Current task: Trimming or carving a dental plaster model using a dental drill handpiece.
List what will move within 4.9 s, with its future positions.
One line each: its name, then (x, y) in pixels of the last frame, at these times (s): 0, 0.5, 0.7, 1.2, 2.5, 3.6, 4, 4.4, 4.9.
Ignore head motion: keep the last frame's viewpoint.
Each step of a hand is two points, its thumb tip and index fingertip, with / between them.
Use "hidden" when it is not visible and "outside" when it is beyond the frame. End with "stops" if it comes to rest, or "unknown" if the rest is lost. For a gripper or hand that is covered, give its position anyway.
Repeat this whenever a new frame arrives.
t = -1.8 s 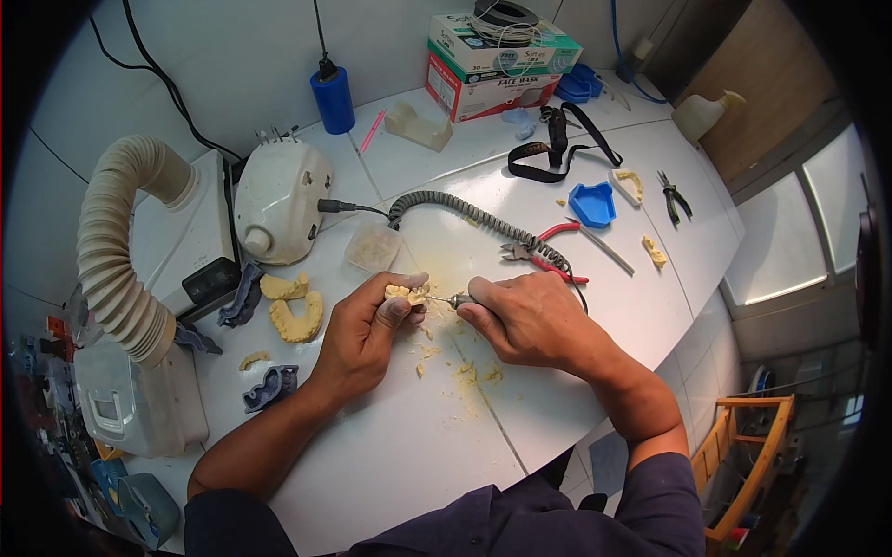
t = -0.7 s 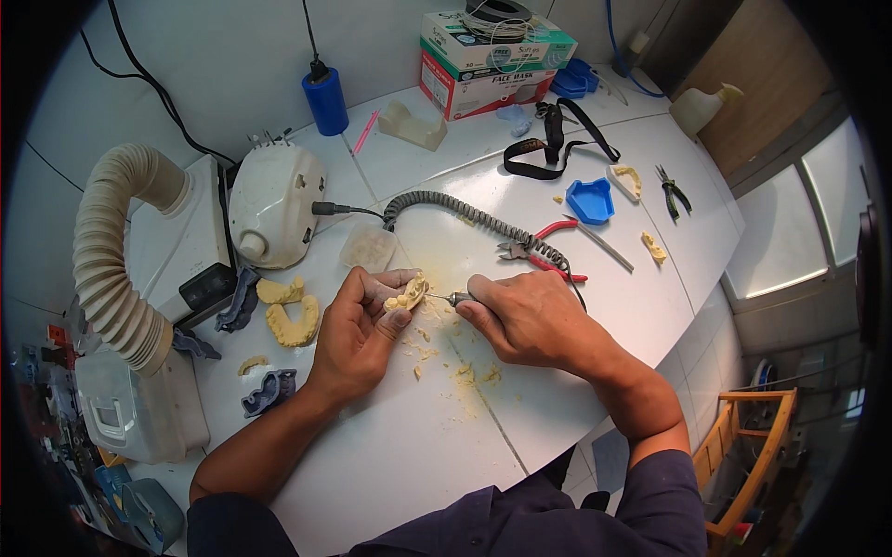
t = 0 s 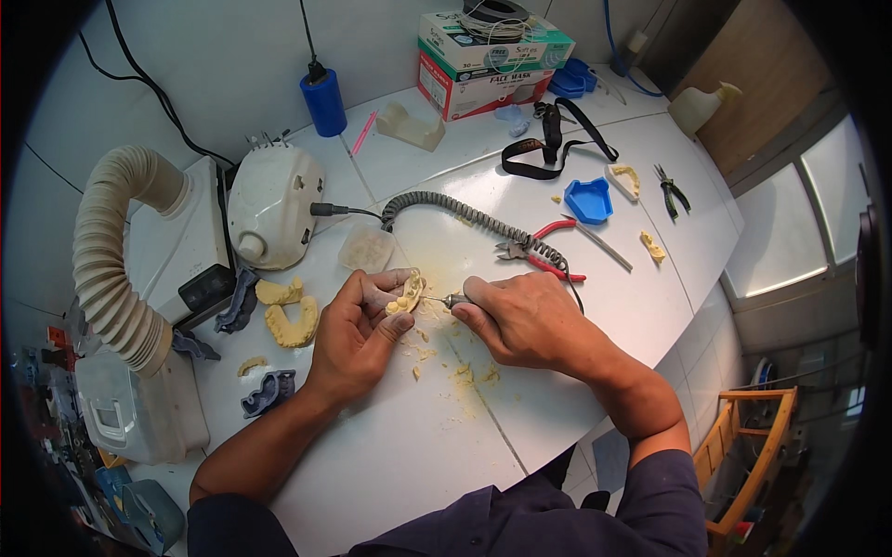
left hand: (410, 315)/(400, 297) (421, 325)/(397, 311) (420, 326)/(404, 292) (425, 337)/(414, 268) stops

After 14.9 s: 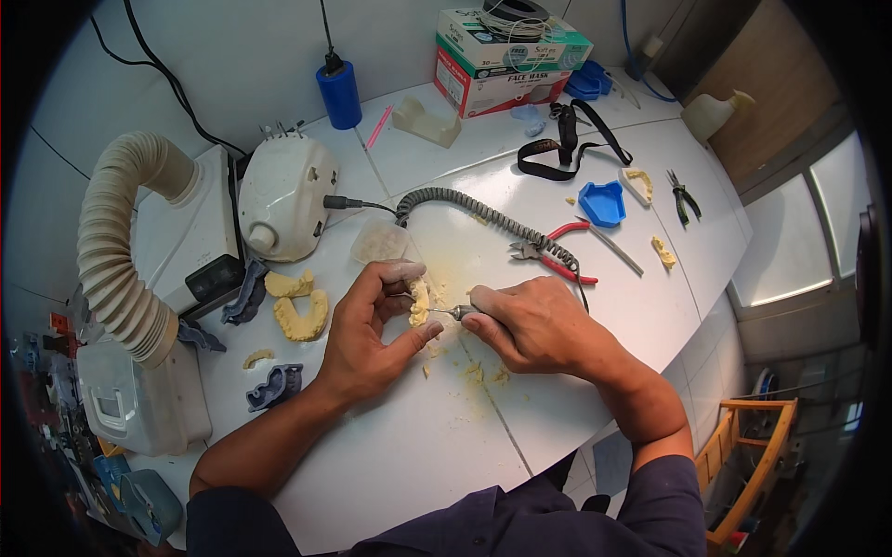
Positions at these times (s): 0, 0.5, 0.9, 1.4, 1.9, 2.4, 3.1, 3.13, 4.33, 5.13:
small yellow plaster teeth model: (420, 302) (419, 301) (420, 301) (419, 302) (418, 299) (424, 287) (439, 292) (438, 292) (450, 311) (447, 311)
dental drill handpiece with coiled cord: (478, 315) (478, 313) (478, 314) (477, 316) (482, 305) (488, 278) (499, 291) (499, 289) (495, 319) (498, 313)
left hand: (437, 333)/(419, 272) (433, 329)/(418, 268) (433, 329)/(418, 268) (433, 328)/(417, 269) (435, 330)/(415, 273) (445, 318)/(433, 259) (448, 316)/(435, 263) (449, 317)/(436, 264) (457, 341)/(446, 281) (453, 341)/(446, 278)
right hand: (466, 321)/(492, 316) (465, 321)/(492, 316) (465, 321)/(492, 316) (466, 324)/(492, 318) (471, 311)/(494, 313) (474, 278)/(494, 288) (481, 302)/(511, 294) (482, 299)/(512, 292) (486, 323)/(513, 314) (486, 321)/(516, 315)

